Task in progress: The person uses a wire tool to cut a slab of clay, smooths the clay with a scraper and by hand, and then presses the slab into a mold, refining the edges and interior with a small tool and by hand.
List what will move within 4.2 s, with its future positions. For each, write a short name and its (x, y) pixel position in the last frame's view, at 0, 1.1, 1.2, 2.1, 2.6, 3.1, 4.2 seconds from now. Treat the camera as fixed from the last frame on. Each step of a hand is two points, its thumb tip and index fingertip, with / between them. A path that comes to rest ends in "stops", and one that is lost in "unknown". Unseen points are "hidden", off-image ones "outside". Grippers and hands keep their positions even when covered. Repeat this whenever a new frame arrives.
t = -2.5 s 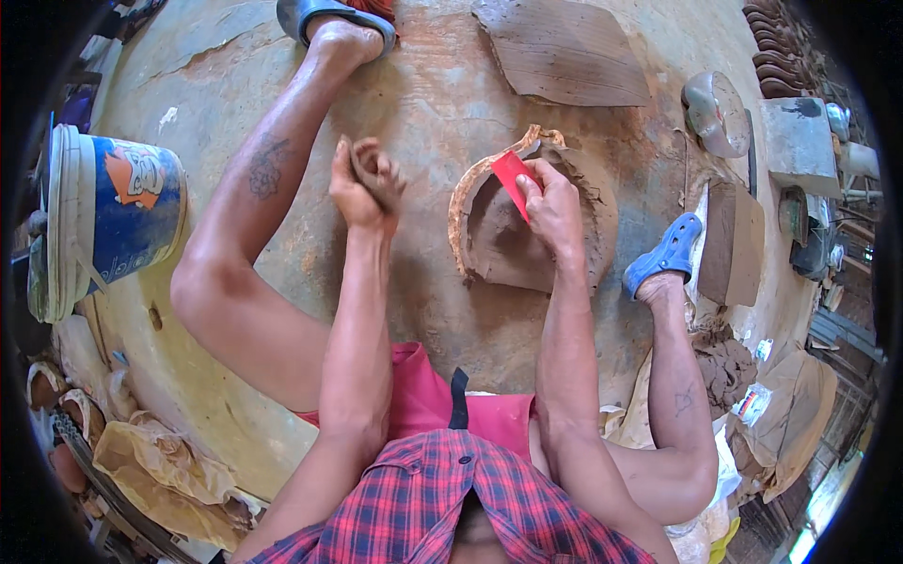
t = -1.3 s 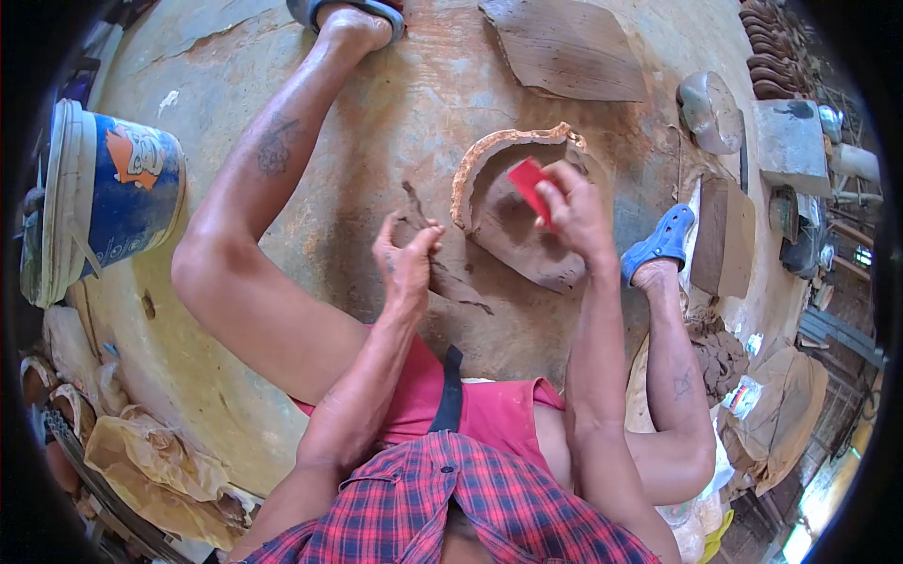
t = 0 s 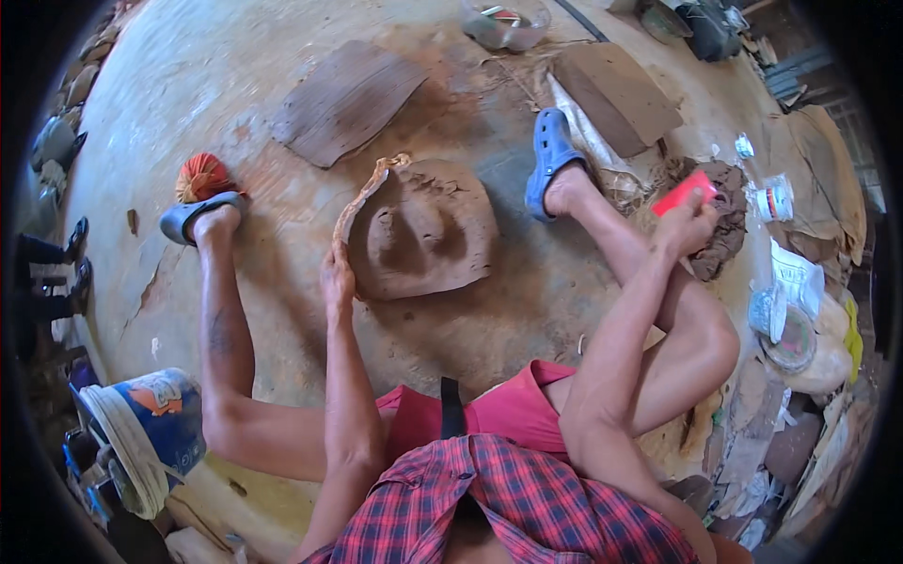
red plastic scraper: (683, 195) (438, 178) (440, 181) (390, 207) (386, 229) (376, 237) (445, 189)
clay-lined vase mold: (418, 230) (417, 241) (418, 250) stops
small lump of excess clay: hidden hidden (433, 168) (404, 155) (361, 163) (337, 180) (269, 218)
left hand: (336, 245)/(338, 248) (417, 155)/(424, 138) (427, 168)/(437, 155) (417, 155)/(425, 142) (371, 152)/(372, 134) (342, 160)/(339, 143) (279, 199)/(271, 177)
right hand: (693, 191)/(689, 192) (453, 172)/(447, 177) (452, 175)/(447, 180) (405, 200)/(411, 197) (403, 214)/(404, 206) (396, 222)/(397, 213) (448, 180)/(458, 172)

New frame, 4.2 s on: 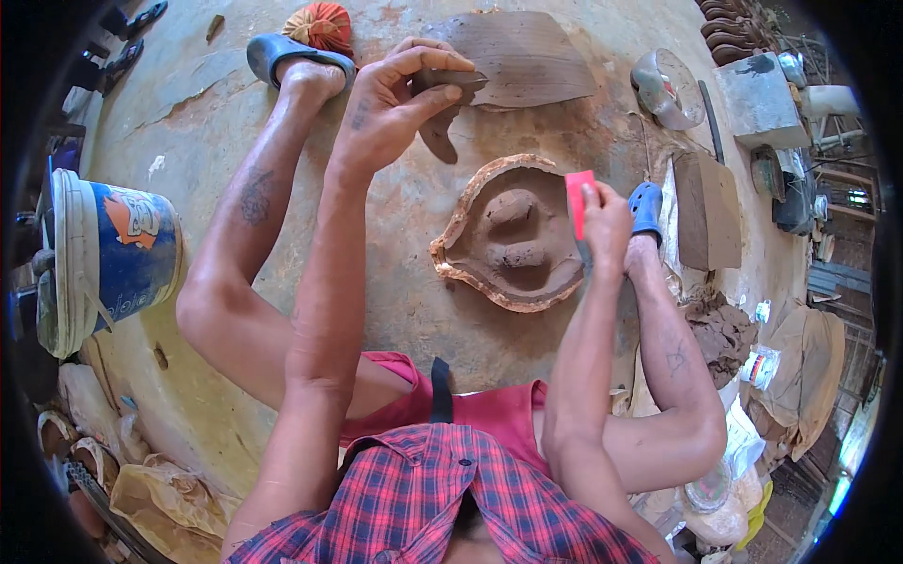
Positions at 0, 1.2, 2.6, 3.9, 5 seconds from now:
small lump of excess clay: (444, 107) (369, 171) (309, 183) (330, 209) (330, 209)
rolled clay coil: hidden hidden (500, 172) hidden (471, 201)
left hand: (464, 97)/(477, 72) (347, 130)/(371, 135) (348, 173)/(296, 171) (351, 188)/(406, 143) (418, 167)/(422, 148)
right hand: (572, 192)/(579, 190) (374, 200)/(406, 134) (482, 165)/(492, 167) (391, 187)/(436, 109) (478, 186)/(486, 161)

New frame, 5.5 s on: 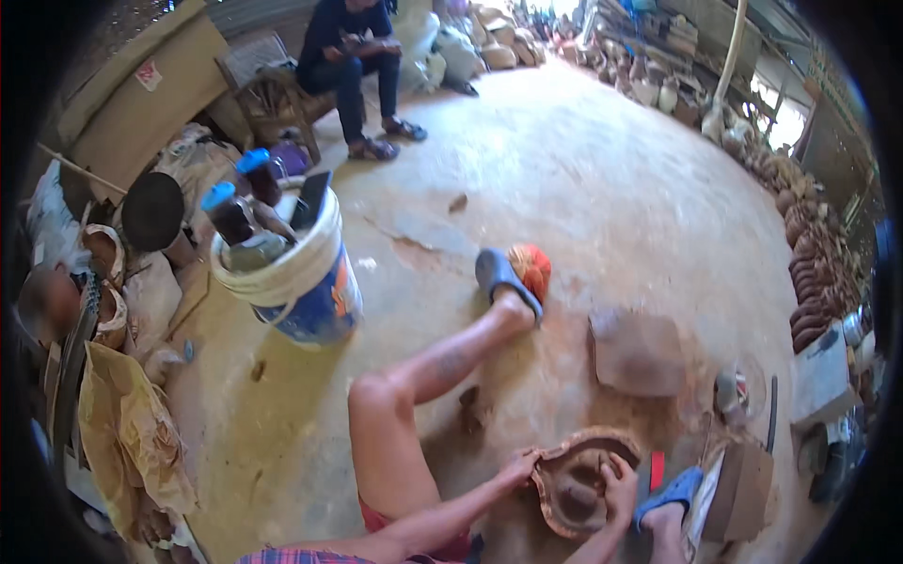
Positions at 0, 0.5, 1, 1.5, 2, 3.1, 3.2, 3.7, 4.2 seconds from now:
clay-lined vase mold: (586, 482) (591, 461) (600, 465) (592, 454) (591, 452) (590, 456) (585, 453) stops
rolled clay coil: (607, 465) (603, 455) (599, 444) (580, 445) (569, 452) (563, 460) (557, 458) (564, 453) (564, 453)
left hand: (547, 448)/(551, 449) (544, 392)/(553, 393) (544, 453)/(547, 450) (548, 448)/(551, 443) (555, 444)/(558, 439) (562, 436)/(569, 437) (566, 435)/(572, 434) (566, 433)/(572, 432) (573, 427)/(579, 427)
right hand: (613, 466)/(618, 454) (616, 457)/(621, 449) (598, 450)/(607, 444) (584, 440)/(585, 444) (572, 451)/(573, 464) (556, 477)/(565, 461) (557, 482)/(562, 464) (556, 497)/(552, 481) (579, 470)/(594, 436)

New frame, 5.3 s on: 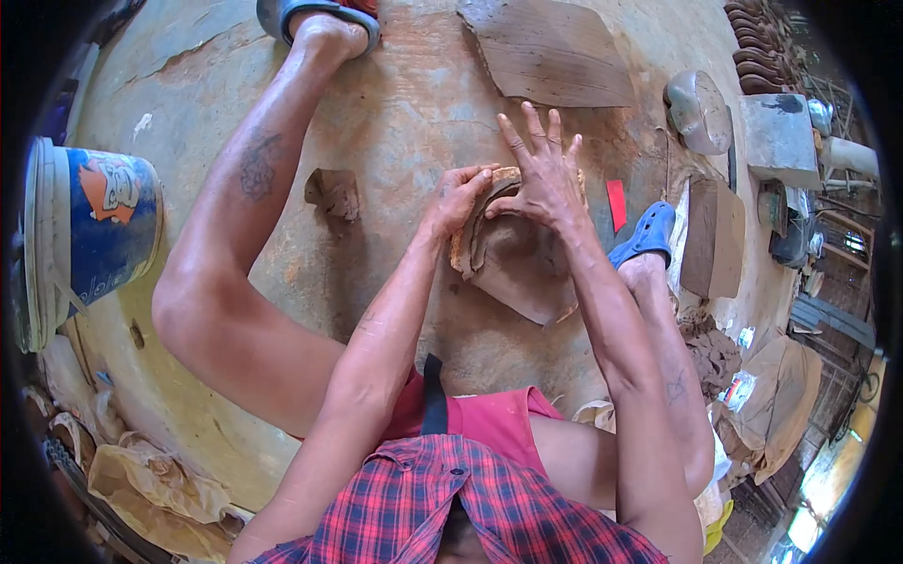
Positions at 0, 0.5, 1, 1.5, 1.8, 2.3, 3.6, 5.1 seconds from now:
clay-lined vase mold: (522, 245) (521, 241) (523, 240) (524, 238) (520, 242) (516, 245) (514, 249) (495, 257)
left hand: (490, 172)/(500, 169) (485, 170)/(495, 167) (482, 172)/(491, 169) (483, 172)/(491, 169) (487, 171)/(495, 169) (491, 168)/(499, 167) (482, 140)/(474, 146) (488, 199)/(476, 152)
right hand: (491, 214)/(504, 115) (515, 194)/(561, 127) (522, 193)/(552, 141) (534, 190)/(553, 146) (516, 196)/(534, 155) (506, 195)/(526, 168) (489, 200)/(502, 162) (477, 194)/(489, 166)

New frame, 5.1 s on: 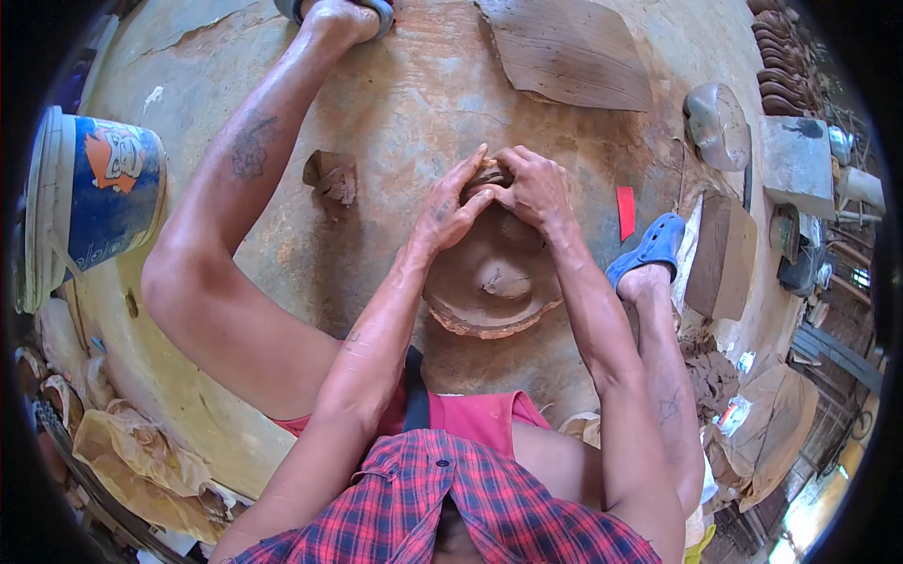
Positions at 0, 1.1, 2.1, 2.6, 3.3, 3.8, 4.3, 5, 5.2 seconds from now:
clay-lined vase mold: (494, 257) (500, 253) (527, 244) (527, 253) stops
small lump of excess clay: (332, 176) (332, 176) (332, 176) (332, 176) (370, 210) (343, 197) stops
rolled clay coil: hidden hidden hidden hidden hidden (423, 226) (415, 197) (530, 250) (559, 264)
left hand: (493, 195)/(484, 146) (495, 191)/(483, 159) (478, 237)/(439, 219) (394, 313)/(381, 302) (355, 146)/(377, 169) (352, 141)/(339, 152) (405, 144)/(472, 88) (538, 248)/(604, 155) (574, 194)/(627, 169)
right hand: (482, 190)/(497, 162) (544, 227)/(577, 236) (543, 195)/(577, 168) (318, 202)/(357, 150) (369, 195)/(388, 193) (411, 201)/(422, 215) (356, 252)/(487, 102) (631, 338)/(667, 188) (634, 337)/(679, 208)

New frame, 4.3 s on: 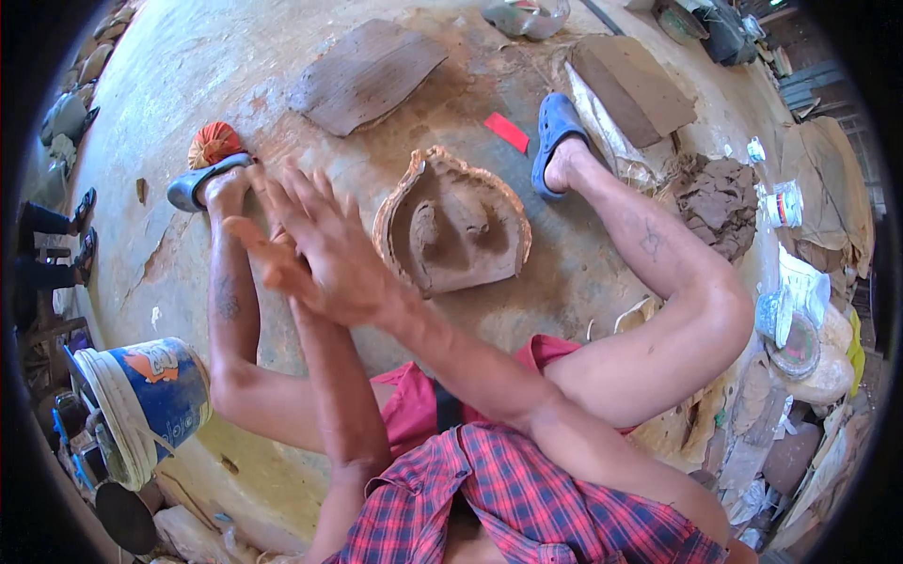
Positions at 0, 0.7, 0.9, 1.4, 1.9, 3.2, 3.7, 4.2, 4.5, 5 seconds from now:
rolled clay coil: (289, 245) (353, 218) (375, 210) (427, 190) (488, 214) (518, 232) (517, 223) (507, 210) (505, 202) (499, 194)
left hand: (254, 227)/(290, 171) (292, 217)/(373, 130) (321, 176)/(410, 117) (387, 164)/(467, 125) (461, 157)/(495, 137) (505, 235)/(512, 204) (499, 224)/(497, 206) (494, 208)/(490, 195) (491, 202)/(484, 190) (486, 195)/(478, 186)
right hand: (260, 284)/(286, 175) (380, 205)/(409, 104) (399, 202)/(438, 102) (454, 184)/(502, 115) (528, 180)/(545, 155) (507, 265)/(543, 239) (510, 246)/(532, 233) (510, 229)/(533, 214) (506, 219)/(522, 206) (498, 206)/(516, 198)

